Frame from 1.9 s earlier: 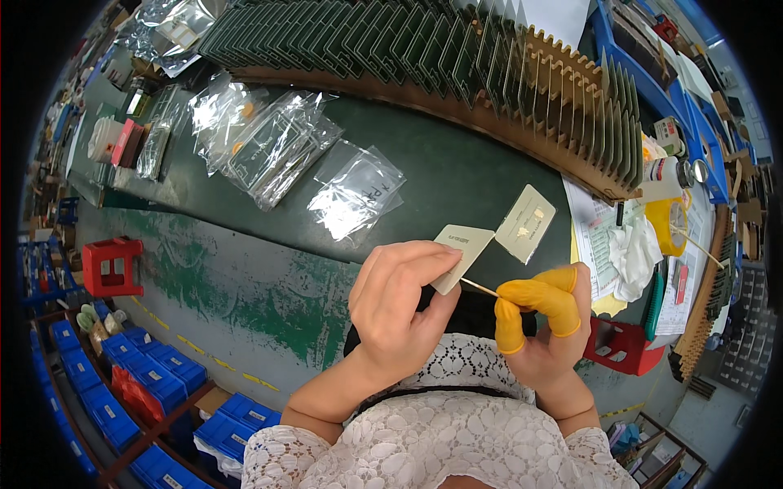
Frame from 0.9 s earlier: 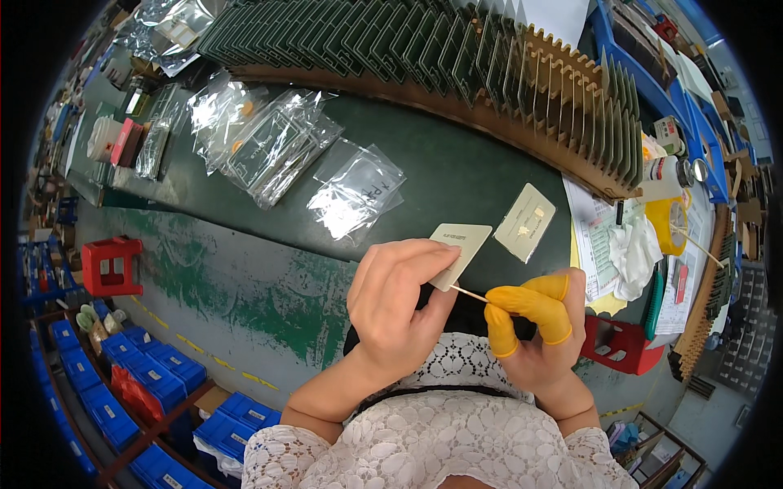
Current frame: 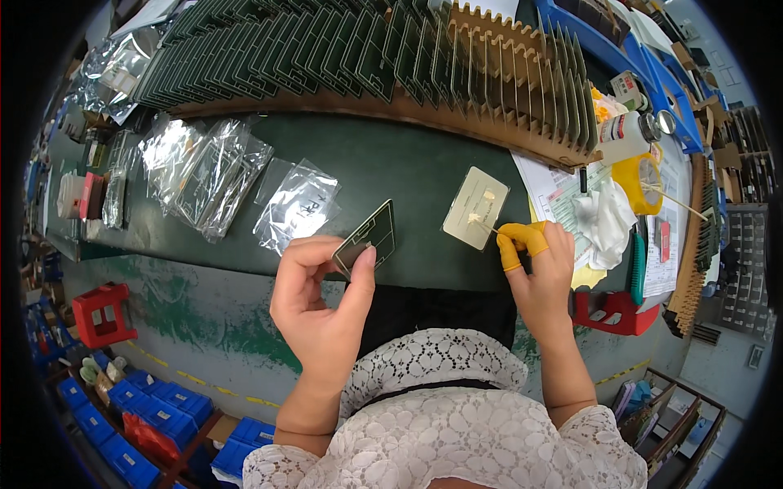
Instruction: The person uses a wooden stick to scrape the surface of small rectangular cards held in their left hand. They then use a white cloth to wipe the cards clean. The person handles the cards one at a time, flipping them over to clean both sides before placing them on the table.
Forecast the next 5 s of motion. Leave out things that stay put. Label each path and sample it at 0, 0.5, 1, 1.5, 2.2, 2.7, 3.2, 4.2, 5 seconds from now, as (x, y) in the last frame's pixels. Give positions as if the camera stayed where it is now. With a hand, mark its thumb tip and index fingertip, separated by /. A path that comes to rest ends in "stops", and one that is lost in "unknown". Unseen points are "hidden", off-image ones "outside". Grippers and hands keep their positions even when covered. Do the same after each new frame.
green and cream soccer-pitch card: (367, 241) (402, 252) (404, 254) hidden hidden (401, 257) (399, 253) hidden (397, 253)
small wooden stick: (489, 227) (452, 293) (424, 297) (421, 294) (431, 281) (433, 275) (419, 298) (418, 293) (427, 274)
left hand: (367, 259)/(344, 252) (383, 267)/(379, 267) (389, 278)/(380, 267) unknown
right hand: (503, 247)/(512, 234) (470, 299)/(482, 282) (444, 311)/(457, 289) (443, 307)/(453, 286) (448, 300)/(459, 277) (451, 294)/(462, 271) (442, 312)/(451, 290) (442, 305)/(451, 288) unknown

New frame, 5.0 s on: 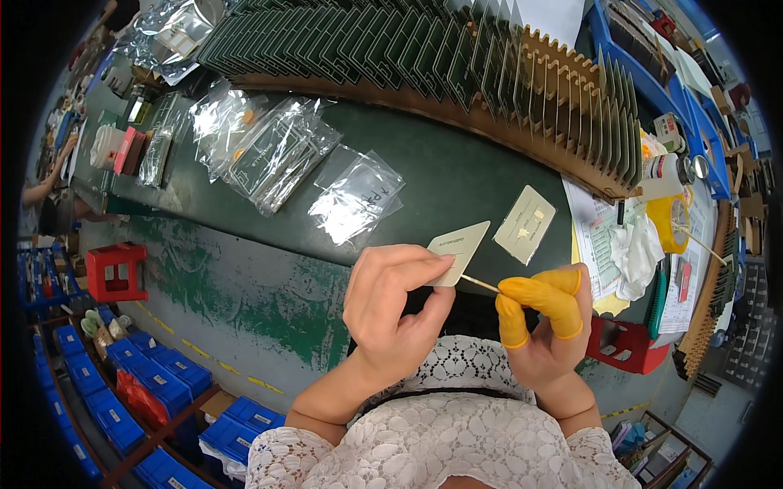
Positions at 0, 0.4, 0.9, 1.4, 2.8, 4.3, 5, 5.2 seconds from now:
green and cream soccer-pitch card: (458, 253) (457, 252) (451, 256) (437, 252) (455, 243) (554, 285) (576, 308) (577, 311)
small wooden stick: (488, 275) (493, 267) (538, 245) (533, 245) stops
white wiping cloth: (635, 252) (635, 252) (635, 252) (635, 252) (635, 252) hidden (656, 234) (651, 236)
left hand: (437, 277)/(441, 258) (437, 276)/(441, 256) (443, 258)/(445, 240) (431, 259)/(432, 228) (448, 250)/(443, 215) (544, 294)/(544, 259) (568, 317)/(568, 284) (564, 322)/(570, 289)

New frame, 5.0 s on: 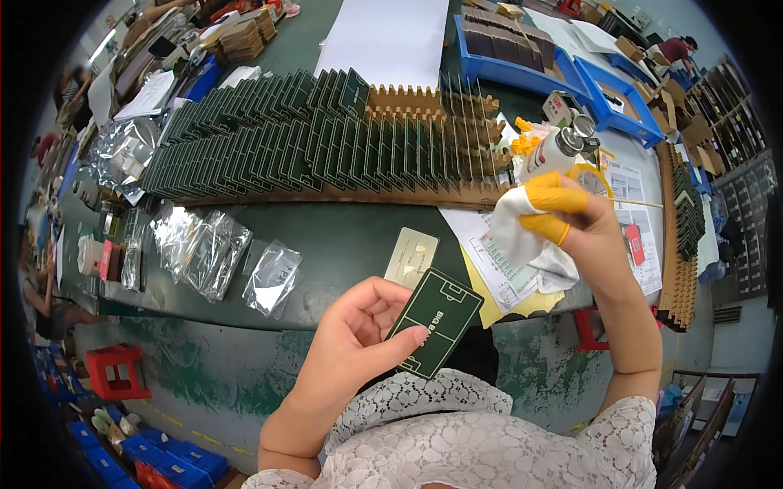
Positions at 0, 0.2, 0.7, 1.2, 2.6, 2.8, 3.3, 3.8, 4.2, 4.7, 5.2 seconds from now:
green and cream soccer-pitch card: (434, 323) (434, 325) (429, 329) (420, 323) (378, 302) (380, 301) (411, 313) (416, 308) (418, 311) (415, 311) (400, 292)
white wiping cloth: (519, 225) (506, 230) (488, 252) (484, 253) (584, 231) (602, 194) (587, 187) (545, 202) (488, 245) (485, 244) (482, 278)
left hand: (426, 332)/(419, 304) (423, 338)/(420, 309) (425, 338)/(421, 306) (414, 331)/(409, 302) (369, 307)/(360, 286) (372, 308)/(362, 287) (404, 319)/(388, 300) (413, 317)/(390, 295) (414, 321)/(391, 299) (408, 322)/(386, 300) (395, 303)/(372, 283)
right hand: (527, 228)/(519, 203) (520, 235)/(512, 207) (497, 297)/(474, 296) (488, 299)/(473, 291) (586, 220)/(584, 202) (595, 200)/(597, 183) (592, 160)/(581, 141) (553, 215)/(547, 196) (484, 289)/(491, 292) (483, 288)/(490, 291) (477, 324)/(484, 324)

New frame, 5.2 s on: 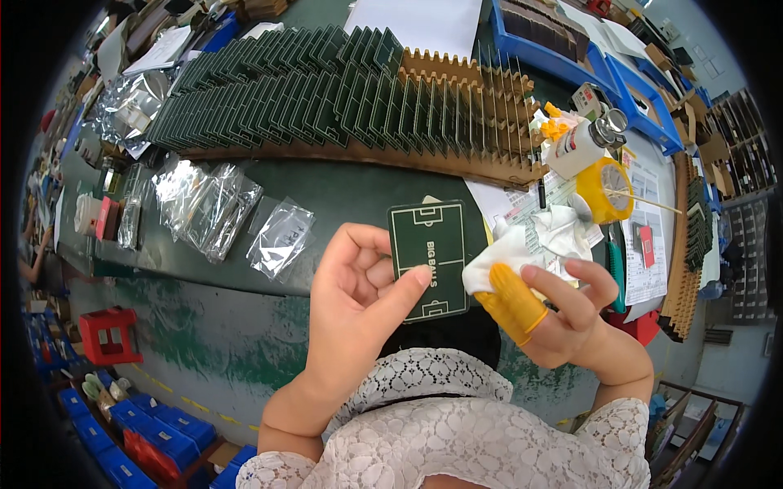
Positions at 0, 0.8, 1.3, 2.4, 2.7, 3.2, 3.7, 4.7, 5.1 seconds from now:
green and cream soccer-pitch card: (429, 260) (408, 263) (419, 285) (422, 279) (431, 276) (436, 271) (484, 284) (449, 256) (461, 274)
white wiping cloth: (511, 254) (527, 263) (557, 232) (617, 224) (608, 172) (607, 169) (559, 229) (553, 244) (546, 234)
left hand: (423, 273)/(400, 248) (417, 272)/(402, 252) (416, 289)/(399, 270) (417, 283)/(396, 261) (428, 283)/(403, 265) (438, 282)/(412, 266) (483, 296)/(462, 271) (450, 265)/(425, 247) (460, 284)/(438, 266)
right hand: (503, 303)/(509, 303) (531, 272)/(534, 240) (583, 238)/(579, 215) (639, 197)/(641, 195) (622, 154)/(616, 135) (621, 153)/(617, 134) (564, 267)/(576, 268) (550, 296)/(562, 303) (545, 278)/(556, 288)

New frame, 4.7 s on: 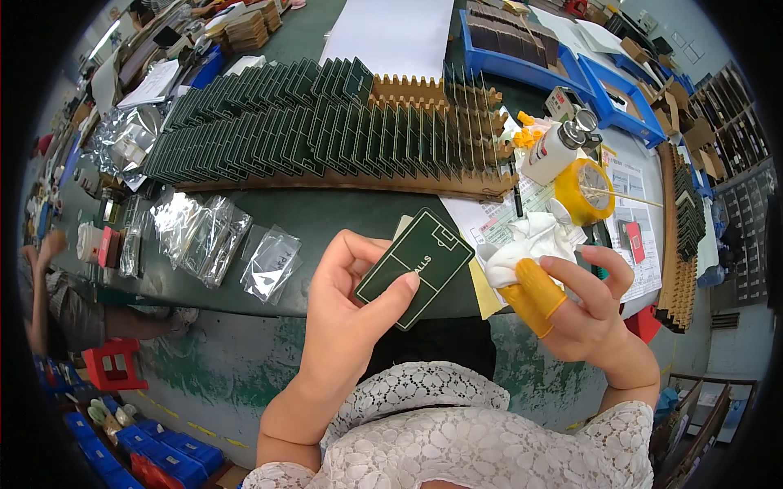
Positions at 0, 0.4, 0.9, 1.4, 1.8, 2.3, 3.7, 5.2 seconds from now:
green and cream soccer-pitch card: (415, 269) (428, 285) (438, 294) (437, 298) (436, 292) (430, 278) (436, 285) (459, 294)
white wiping cloth: (524, 249) (512, 240) (506, 192) (526, 234) (512, 240) (511, 242) (493, 238) (512, 253)
left hand: (416, 277)/(393, 262) (428, 294)/(405, 279) (436, 305)/(419, 285) (432, 298)/(418, 285) (430, 289)/(415, 278) (424, 272)/(411, 262) (433, 286)/(413, 275) (442, 309)/(448, 316)
right hand: (526, 300)/(537, 306) (516, 283)/(526, 292) (527, 226)/(529, 208) (548, 268)/(540, 242) (520, 271)/(522, 260) (520, 272)/(522, 264) (503, 277)/(504, 268) (548, 260)/(533, 211)

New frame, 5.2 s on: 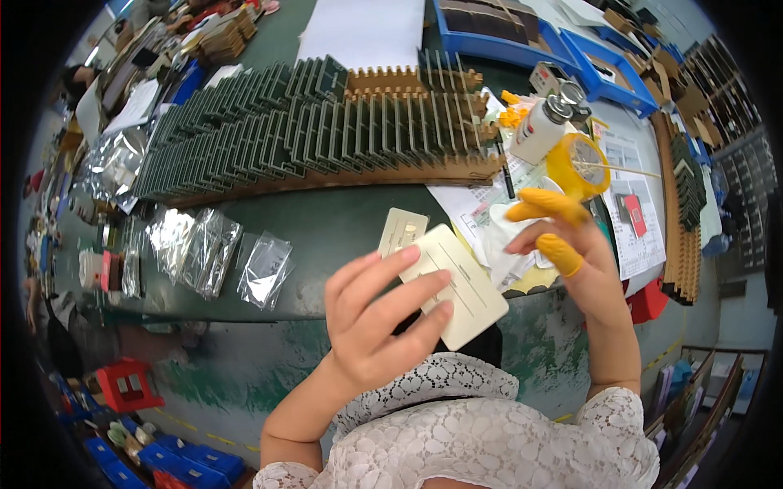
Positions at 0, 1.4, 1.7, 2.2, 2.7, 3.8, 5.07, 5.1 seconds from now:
green and cream soccer-pitch card: (450, 286) (468, 284) (461, 287) (456, 299) (431, 282) (438, 291) (406, 284) (404, 282)
left hand: (434, 303)/(439, 311) (443, 305)/(442, 287) (455, 295)/(451, 279) (448, 305)/(433, 298) (423, 283)/(411, 282) (439, 300)/(432, 279) (392, 283)/(386, 274) (391, 283)/(385, 274)
right hand: (543, 244)/(524, 194) (473, 270)/(480, 184) (465, 277)/(474, 190) (467, 265)/(472, 183) (499, 208)/(506, 151) (498, 247)/(508, 169) (514, 236)/(519, 221) (518, 234)/(522, 219)

